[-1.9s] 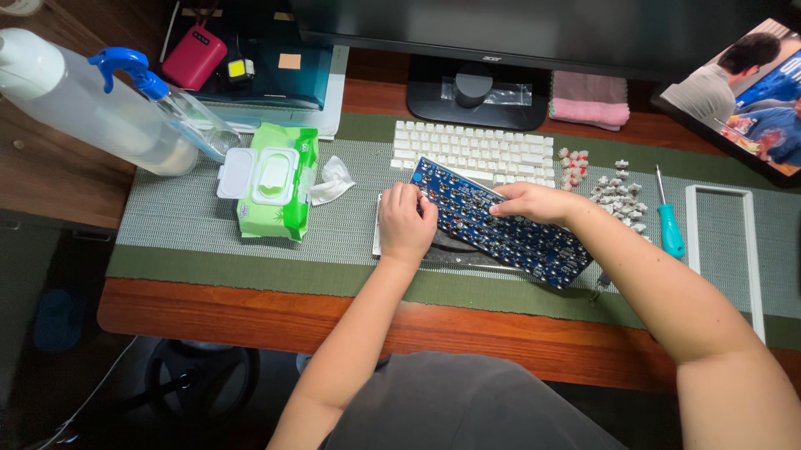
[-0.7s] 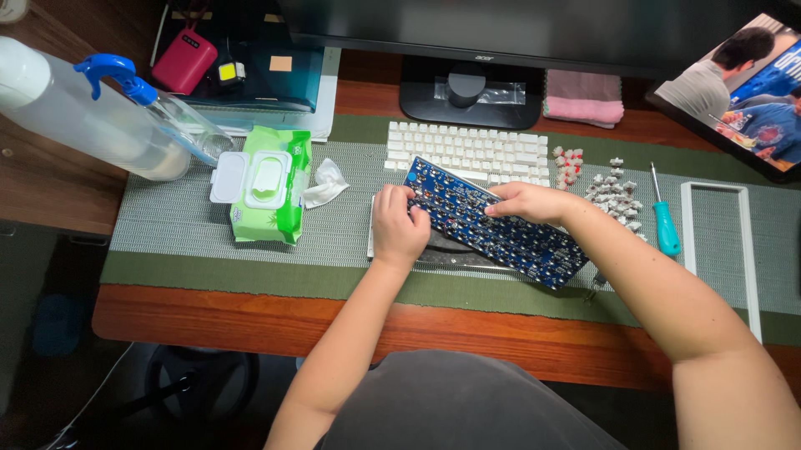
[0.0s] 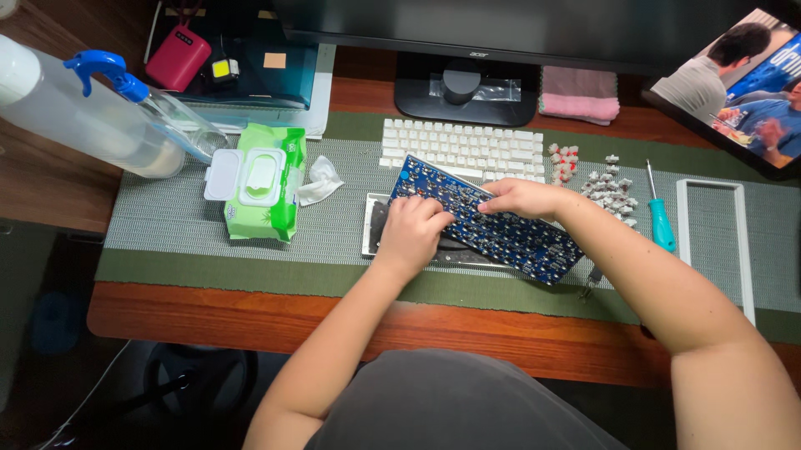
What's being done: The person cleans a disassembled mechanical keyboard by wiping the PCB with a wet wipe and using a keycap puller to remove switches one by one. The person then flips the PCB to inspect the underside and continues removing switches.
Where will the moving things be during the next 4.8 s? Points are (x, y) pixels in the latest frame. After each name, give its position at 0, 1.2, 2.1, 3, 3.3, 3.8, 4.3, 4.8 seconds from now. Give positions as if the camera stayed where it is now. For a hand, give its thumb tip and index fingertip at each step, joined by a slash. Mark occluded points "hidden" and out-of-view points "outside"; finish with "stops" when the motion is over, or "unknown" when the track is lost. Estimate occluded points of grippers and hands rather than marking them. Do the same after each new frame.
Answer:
blue keyboard circuit board: (487, 220) (484, 219) (486, 220) (484, 220) (486, 220) (486, 188) (515, 185) (520, 198)
left hand: (442, 222)/(450, 219) (450, 232)/(454, 231) (444, 231)/(454, 227) (447, 226)/(454, 222) (441, 244)/(434, 233) (398, 243)/(397, 214) (432, 246)/(429, 204) (370, 216)/(363, 191)
right hand: (480, 209)/(468, 208) (483, 207)/(469, 204) (478, 209)/(463, 203) (476, 209)/(466, 207) (481, 210)/(467, 199) (498, 191)/(483, 184) (533, 185)/(514, 175) (537, 194)/(518, 181)

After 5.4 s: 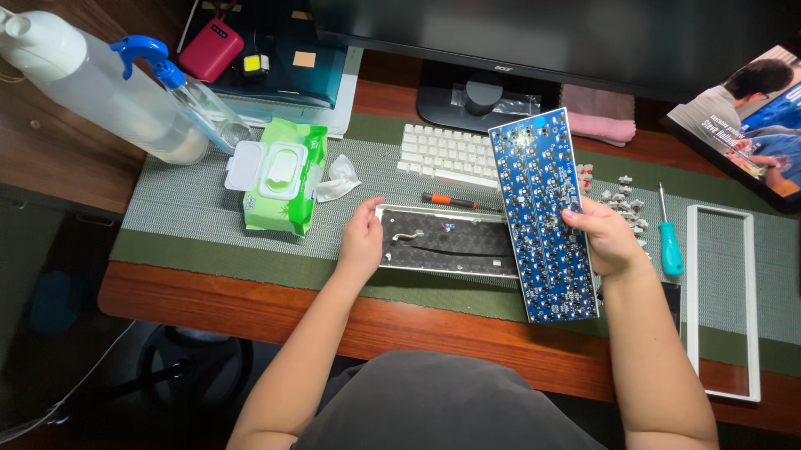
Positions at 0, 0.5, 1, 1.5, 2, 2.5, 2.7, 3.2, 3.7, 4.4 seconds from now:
blue keyboard circuit board: (544, 216) (529, 204) (492, 203) (482, 213) (444, 222) (481, 225) (487, 234) (521, 238) (451, 222) (372, 225)
white keyboard bottom case with black foam: (462, 243) (363, 230) (348, 220) (337, 211) (347, 214) stops
orange and gray precision screwdriver: (452, 201) (452, 201) (452, 201) (452, 201) (452, 201) (452, 201) (452, 201) (452, 201) (451, 193) (450, 184)
small black tool case: (671, 305) (671, 305) (671, 305) (671, 305) (671, 305) (671, 305) (671, 305) (639, 268) (545, 272) hidden
left hand: (376, 219)/(380, 200) (273, 273)/(266, 253) (303, 296)/(289, 279) (324, 289)/(299, 271) (366, 254)/(392, 232) (442, 215)/(490, 224) (456, 215)/(510, 228) (490, 213)/(543, 234) (415, 212)/(474, 212) (338, 236)/(381, 217)
right hand: (564, 213)/(544, 201) (552, 202)/(529, 192) (514, 199)/(492, 189) (498, 206)/(480, 199) (488, 187)/(442, 203) (522, 211)/(496, 197) (529, 225)/(513, 213) (603, 272)/(621, 249) (529, 292)/(516, 269) (466, 193)/(467, 193)

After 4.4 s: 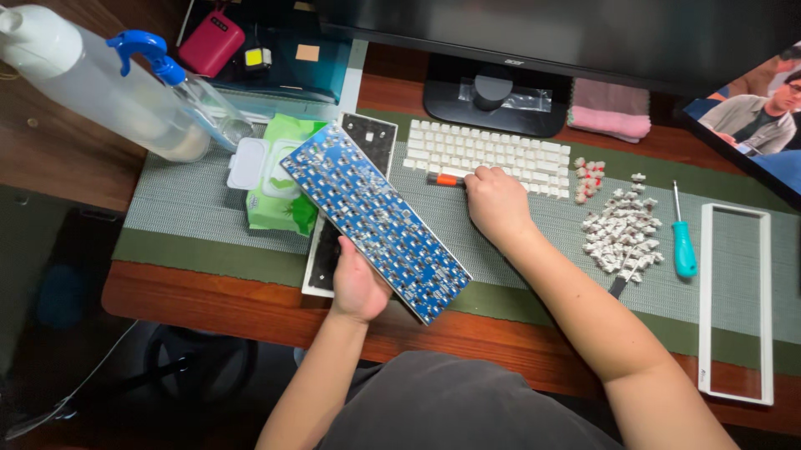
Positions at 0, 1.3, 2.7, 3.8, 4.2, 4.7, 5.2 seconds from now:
blue keyboard circuit board: (376, 222) (412, 201) (382, 206) stops
orange and gray precision screwdriver: (456, 181) (506, 183) (536, 238) (520, 225) (509, 198) (496, 202) (419, 228)
left hand: (341, 234)/(385, 214) (373, 194)/(421, 189) (400, 229)/(410, 209) (402, 229)/(411, 210) (402, 228)/(410, 210) (404, 229)/(410, 207) (406, 232)/(413, 214)
right hand: (472, 190)/(473, 189) (505, 187)/(504, 180) (521, 237)/(522, 229) (506, 224)/(507, 216) (492, 205)/(499, 201) (491, 214)/(496, 200) (442, 232)/(437, 218)

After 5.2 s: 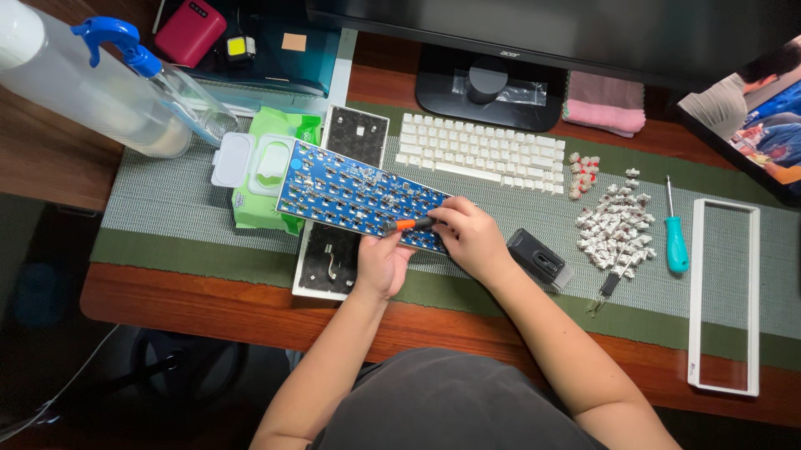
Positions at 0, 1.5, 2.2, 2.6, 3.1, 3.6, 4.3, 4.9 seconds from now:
blue keyboard circuit board: (376, 200) (377, 202) (390, 209) (404, 213) stops
orange and gray precision screwdriver: (413, 222) (514, 200) (518, 189) (533, 201) (529, 199) (525, 208) (529, 209) (564, 191)
left hand: (399, 226)/(406, 208) (398, 226)/(404, 208) (414, 233)/(419, 216) (423, 236)/(427, 218) stops
right hand: (436, 226)/(431, 212) (490, 205)/(496, 194) (502, 200)/(514, 181) (514, 206)/(528, 190) (517, 211)/(531, 185) (500, 208)/(509, 195) (509, 207)/(509, 198) (558, 187)/(556, 182)

